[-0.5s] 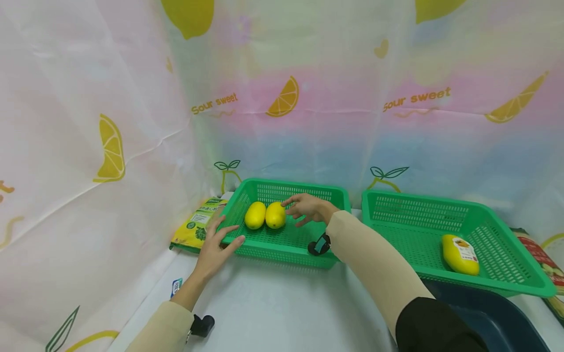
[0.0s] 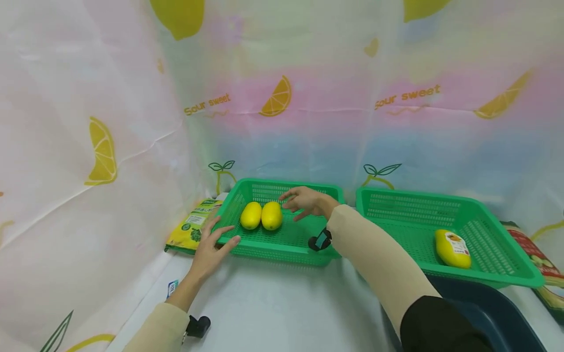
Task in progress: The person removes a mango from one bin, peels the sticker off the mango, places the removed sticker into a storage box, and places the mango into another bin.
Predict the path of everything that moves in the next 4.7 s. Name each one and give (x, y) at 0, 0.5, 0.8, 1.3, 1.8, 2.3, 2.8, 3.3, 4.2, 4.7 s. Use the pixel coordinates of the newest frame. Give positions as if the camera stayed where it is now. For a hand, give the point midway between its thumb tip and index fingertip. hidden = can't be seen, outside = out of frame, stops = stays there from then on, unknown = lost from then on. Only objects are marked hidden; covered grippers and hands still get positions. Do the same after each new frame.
right hand: (276, 203) (295, 188) (333, 183) (429, 197) (468, 176) (459, 185) (460, 208) (451, 222) (442, 237) (442, 237)

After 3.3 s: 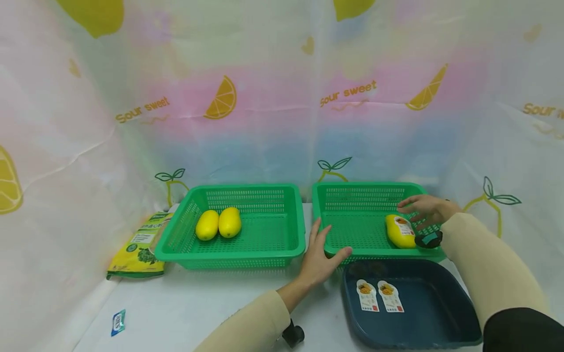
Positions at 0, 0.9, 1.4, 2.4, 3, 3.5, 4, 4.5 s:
yellow mango: (400, 232) (400, 232) (395, 231) (396, 224) (399, 217) (398, 212) (394, 208) (384, 203)
white fruit sticker: (405, 227) (405, 227) (394, 225) (395, 216) (399, 210) (398, 205) (395, 201) (386, 196)
right hand: (396, 208) (389, 223) (389, 223) (390, 215) (393, 206) (391, 202) (388, 197) (380, 192)

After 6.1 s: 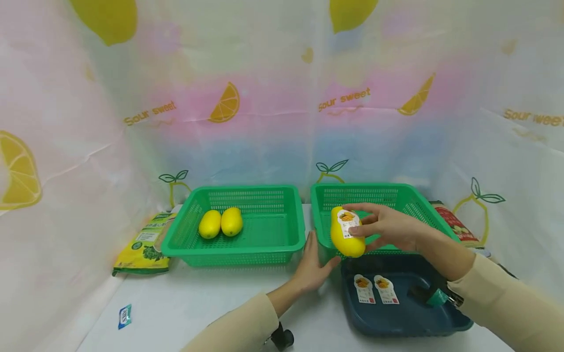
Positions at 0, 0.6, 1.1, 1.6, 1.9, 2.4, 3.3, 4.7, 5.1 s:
yellow mango: (347, 232) (318, 274) (300, 301) (289, 309) (285, 310) (286, 310) (288, 309) stops
white fruit sticker: (349, 224) (319, 266) (299, 292) (287, 301) (283, 301) (284, 300) (288, 298) (292, 299) (293, 299)
left hand: (321, 242) (295, 281) (276, 286) (267, 290) (270, 294) (276, 299) (282, 298) stops
right hand: (342, 220) (309, 261) (290, 290) (278, 299) (275, 301) (276, 298) (284, 296) (288, 294) (289, 292)

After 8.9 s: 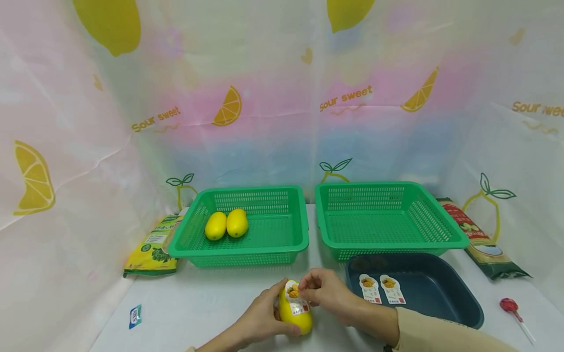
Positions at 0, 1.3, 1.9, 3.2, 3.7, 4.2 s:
white fruit sticker: (296, 297) (294, 295) (296, 297) (379, 258) (398, 264) (405, 277)
right hand: (295, 295) (294, 292) (297, 294) (374, 247) (394, 254) (407, 270)

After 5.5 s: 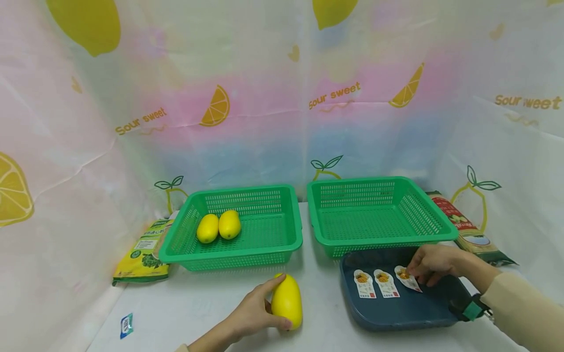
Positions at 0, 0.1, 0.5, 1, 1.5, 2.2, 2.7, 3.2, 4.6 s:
yellow mango: (286, 302) (286, 302) (287, 303) (287, 302) (287, 302) (292, 302) (293, 302) (298, 299) (298, 299)
left hand: (284, 300) (284, 300) (285, 300) (285, 300) (285, 300) (288, 298) (289, 298) (291, 297) (277, 291)
right hand: (406, 274) (406, 274) (405, 275) (403, 277) (399, 279) (404, 273) (406, 271) (387, 271) (296, 291)

